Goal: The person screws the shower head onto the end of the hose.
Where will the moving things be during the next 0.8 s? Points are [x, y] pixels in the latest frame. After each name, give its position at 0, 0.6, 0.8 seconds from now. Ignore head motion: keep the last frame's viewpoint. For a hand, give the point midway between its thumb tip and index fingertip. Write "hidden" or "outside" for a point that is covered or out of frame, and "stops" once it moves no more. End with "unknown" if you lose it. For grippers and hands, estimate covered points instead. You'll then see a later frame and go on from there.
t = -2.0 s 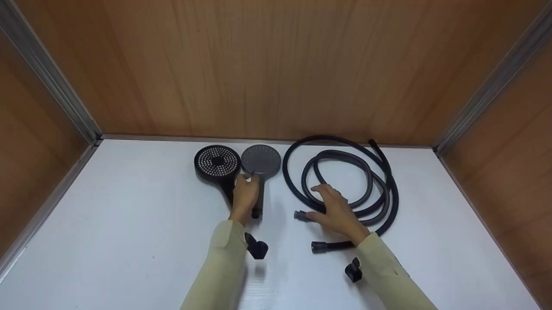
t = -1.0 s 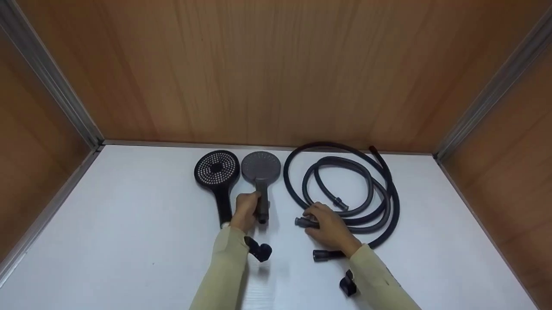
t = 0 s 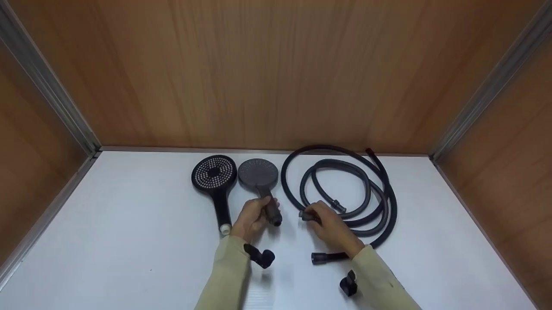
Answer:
grey shower head: [260, 184] [250, 178] [244, 179]

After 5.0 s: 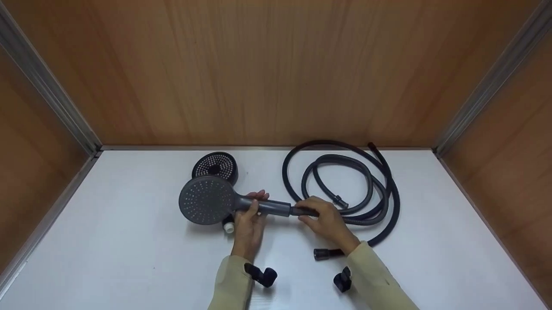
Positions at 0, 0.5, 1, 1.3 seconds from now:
grey shower head: [224, 201] [224, 202] [234, 197] [238, 197]
left hand: [252, 196] [251, 196] [263, 191] [265, 190]
right hand: [293, 212] [291, 212] [302, 206] [304, 204]

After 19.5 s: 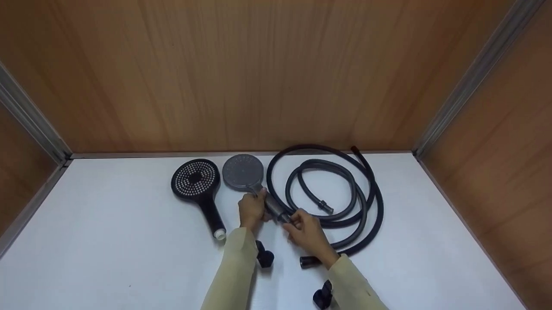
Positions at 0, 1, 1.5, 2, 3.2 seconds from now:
left hand: [261, 196] [257, 205] [233, 196] [198, 195] [210, 212]
right hand: [283, 224] [285, 223] [299, 227] [302, 244] [303, 265]

